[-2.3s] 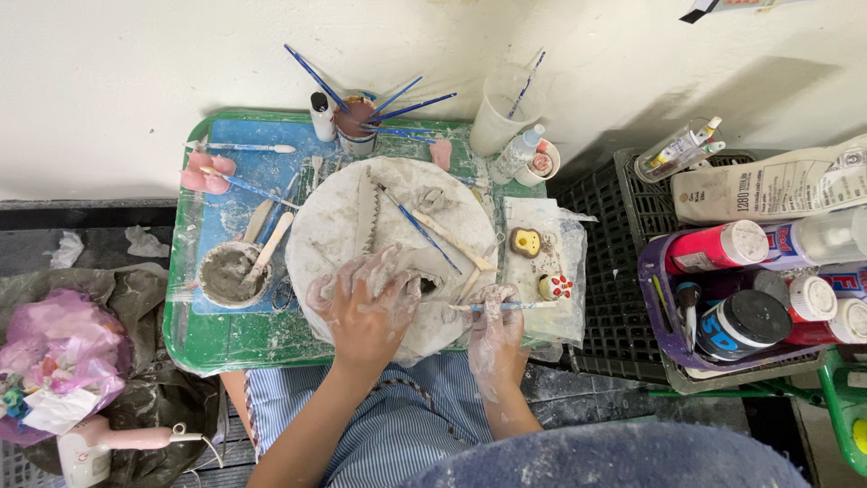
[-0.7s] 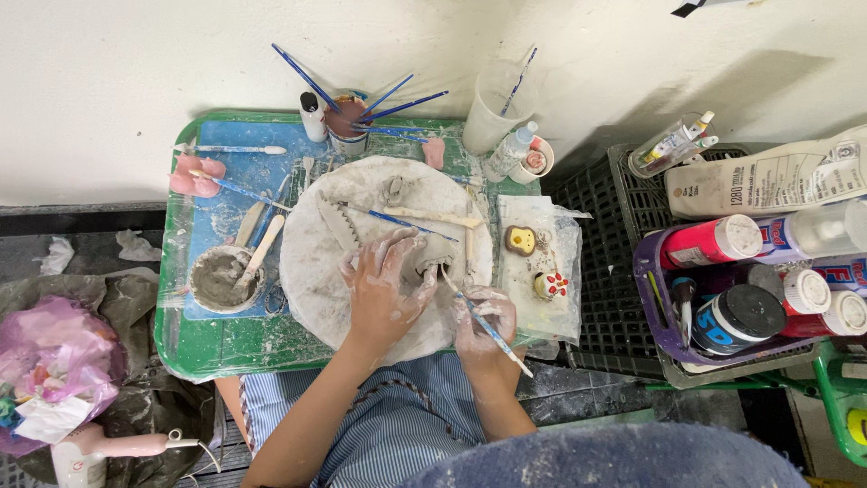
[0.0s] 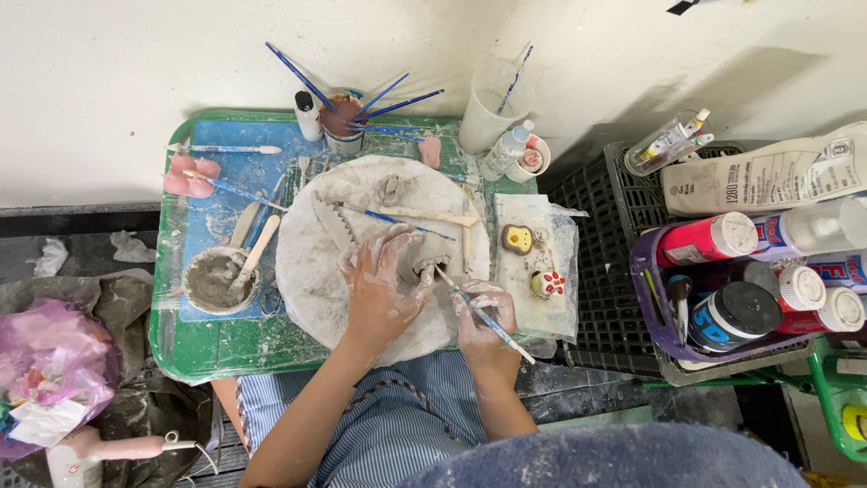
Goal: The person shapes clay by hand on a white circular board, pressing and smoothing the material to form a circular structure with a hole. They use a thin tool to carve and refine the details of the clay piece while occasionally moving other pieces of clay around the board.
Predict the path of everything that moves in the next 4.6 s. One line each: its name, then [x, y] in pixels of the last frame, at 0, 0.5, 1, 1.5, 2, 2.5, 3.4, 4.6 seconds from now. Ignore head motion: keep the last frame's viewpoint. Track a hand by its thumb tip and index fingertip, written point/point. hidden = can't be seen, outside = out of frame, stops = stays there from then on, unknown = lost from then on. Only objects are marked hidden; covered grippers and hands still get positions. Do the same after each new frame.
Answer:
light blue clay-smeared paintbrush: [486, 317] [492, 319] [499, 321] [506, 303] [479, 323] stops
left hand: [429, 282]/[411, 233] [427, 282]/[409, 237] [428, 286]/[410, 239] [432, 285]/[414, 230] [428, 283]/[405, 238] [428, 286]/[407, 240] [412, 291]/[395, 250] [410, 298]/[406, 265]
right hand: [460, 302]/[477, 298] [464, 305]/[482, 302] [468, 305]/[487, 304] [483, 291]/[496, 295] [455, 303]/[474, 307] stops

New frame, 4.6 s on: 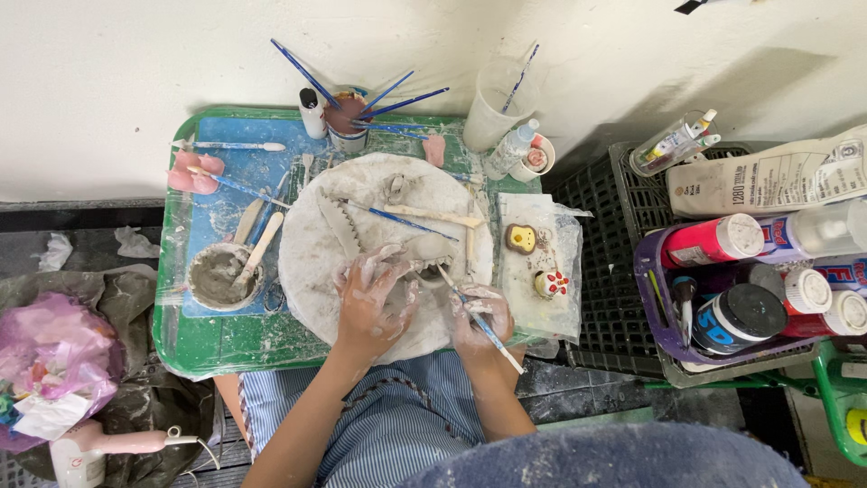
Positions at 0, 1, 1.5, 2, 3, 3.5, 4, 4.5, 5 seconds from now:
light blue clay-smeared paintbrush: [481, 321] [478, 323] [476, 321] [485, 333] [475, 332] [471, 330] [474, 331] [473, 335] [478, 345]
left hand: [413, 298]/[409, 265] [421, 309]/[424, 271] [417, 300]/[415, 268] [419, 298]/[408, 254] [433, 284]/[420, 238] stops
right hand: [458, 299]/[474, 304] [455, 303]/[472, 308] [459, 301]/[473, 306] [461, 310]/[481, 314] [452, 308]/[470, 317] [450, 307]/[468, 316] [451, 309]/[469, 318] [455, 311]/[473, 318] [459, 315]/[476, 324]

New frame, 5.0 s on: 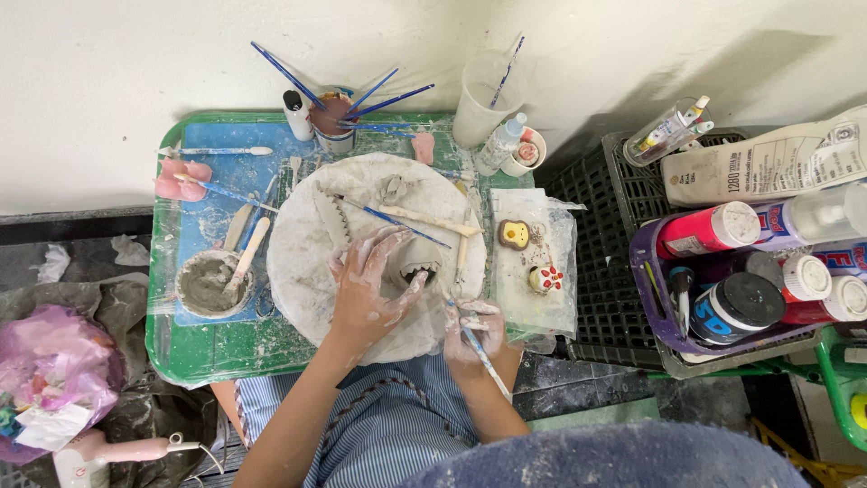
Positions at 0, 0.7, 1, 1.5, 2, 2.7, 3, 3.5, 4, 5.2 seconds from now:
light blue clay-smeared paintbrush: [473, 342] [454, 345] [445, 343] [471, 343] [468, 345] [451, 348] [461, 355] [509, 322] [479, 341] [485, 335]
hollow gray clay sculpture with toothed opening: [415, 263] [415, 263] [413, 263] [414, 262] [413, 263] [414, 262] [414, 262] [410, 265] [396, 275] [394, 277]
left hand: [421, 283]/[405, 236] [424, 283]/[408, 237] [423, 285]/[407, 238] [425, 284]/[404, 232] [426, 284]/[409, 231] [426, 281]/[411, 233] [428, 282]/[411, 233] [418, 287]/[403, 234] [384, 302]/[369, 278] [381, 303]/[365, 272]
right hand: [453, 311]/[470, 321] [434, 303]/[450, 315] [430, 303]/[443, 314] [446, 310]/[461, 321] [444, 312]/[460, 322] [437, 303]/[446, 315] [441, 311]/[453, 321] [470, 303]/[483, 297] [444, 324]/[457, 318] [451, 316]/[465, 313]

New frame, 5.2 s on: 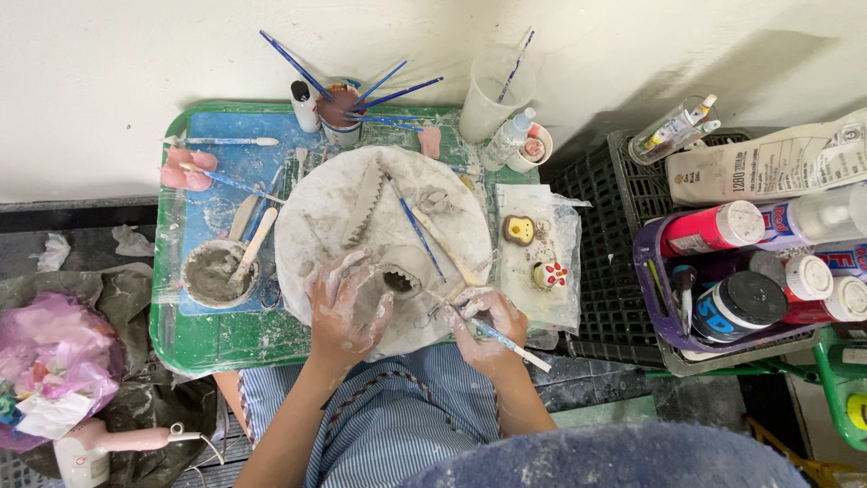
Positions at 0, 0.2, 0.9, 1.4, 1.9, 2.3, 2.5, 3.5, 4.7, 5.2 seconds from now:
light blue clay-smeared paintbrush: [489, 332] [498, 329] [503, 314] [509, 305] [501, 312] [503, 308] [502, 308] [485, 327] [475, 331] [474, 332]
left hand: [386, 298]/[370, 266] [385, 296]/[371, 267] [402, 313]/[399, 289] [391, 313]/[382, 287] [398, 303]/[409, 280] [391, 301]/[407, 284] [395, 296]/[412, 279] [396, 316]/[387, 296] [387, 316]/[381, 292] [391, 309]/[375, 286]
right hand: [455, 313]/[469, 310] [458, 315]/[474, 313] [466, 309]/[481, 305] [472, 299]/[490, 296] [469, 287]/[481, 289] [469, 284]/[480, 286] [469, 283]/[480, 285] [449, 307]/[460, 306] [442, 316]/[453, 314] [443, 317]/[456, 314]

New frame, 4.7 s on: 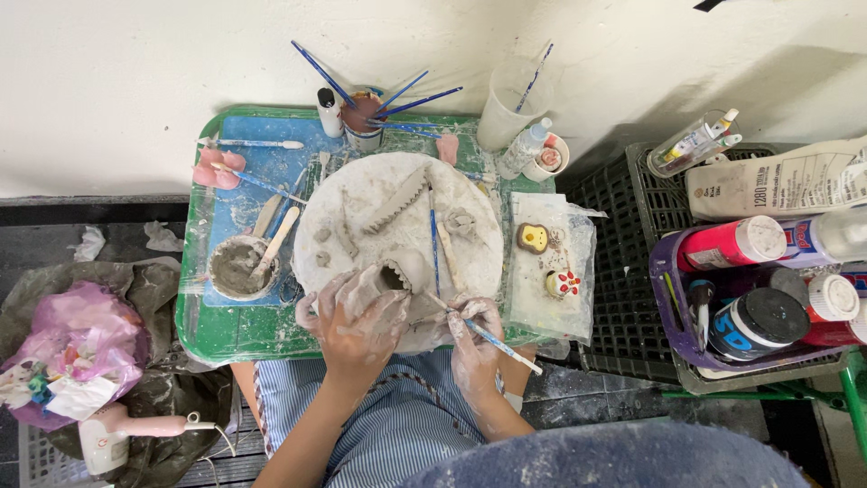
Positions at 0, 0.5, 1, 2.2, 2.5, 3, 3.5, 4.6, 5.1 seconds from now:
light blue clay-smeared paintbrush: [485, 335] [484, 335] [486, 336] [512, 324] [510, 350] [505, 275] [499, 272] [404, 176] [404, 176]
hollow gray clay sculpture with toothed opening: [398, 275] [399, 276] [401, 276] [403, 279] [403, 279] [419, 277] [424, 271] [453, 230] [449, 218]
left hand: [400, 315]/[395, 291] [404, 309]/[390, 285] [410, 316]/[399, 286] [396, 297]/[384, 279] [391, 299]/[378, 272] [413, 316]/[393, 271] [416, 315]/[400, 273] [421, 276]/[414, 236] [441, 277]/[425, 231]
right hand: [454, 319]/[464, 317] [454, 320]/[468, 317] [455, 318]/[467, 317] [475, 311]/[485, 311] [473, 309]/[486, 305] [458, 283]/[485, 264] [459, 281]/[483, 249] [508, 249]/[502, 229] [458, 252]/[469, 235]

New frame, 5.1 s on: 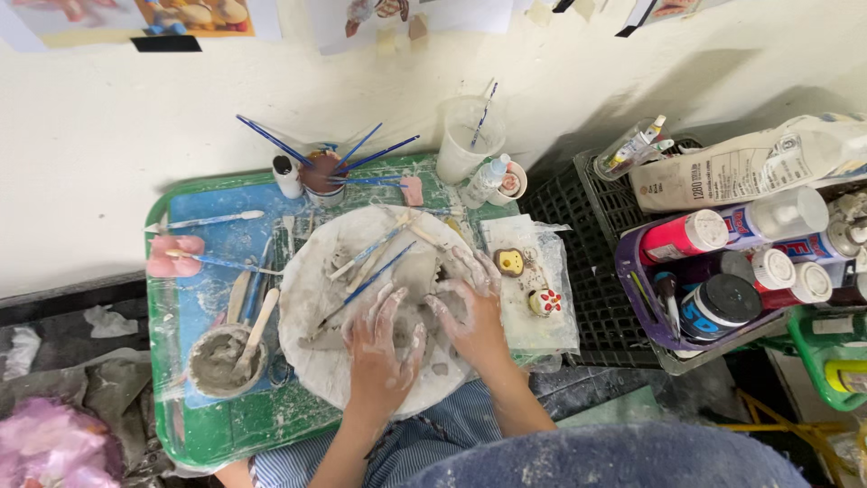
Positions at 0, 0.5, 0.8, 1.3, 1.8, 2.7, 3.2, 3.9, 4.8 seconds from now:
hollow gray clay sculpture with toothed opening: [421, 272] [413, 264] [414, 265] [417, 267] [417, 266] [402, 293] [413, 353] [408, 365] [408, 365]
white circular board: [386, 309] [386, 309] [386, 309] [386, 309] [386, 309] [386, 309] [391, 361] [367, 402] [367, 402]
left hand: [420, 335]/[399, 291] [422, 335]/[404, 293] [425, 340]/[407, 298] [429, 341]/[412, 297] [428, 342]/[411, 299] [422, 354]/[407, 310] [407, 355]/[394, 315] [397, 351]/[396, 322] [346, 272]/[347, 246]
right hand: [434, 304]/[442, 285] [433, 297]/[439, 280] [438, 302]/[446, 283] [441, 307]/[447, 293] [451, 300]/[451, 285] [448, 290]/[451, 263] [458, 316]/[467, 284] [472, 332]/[463, 327] [439, 331]/[437, 315]

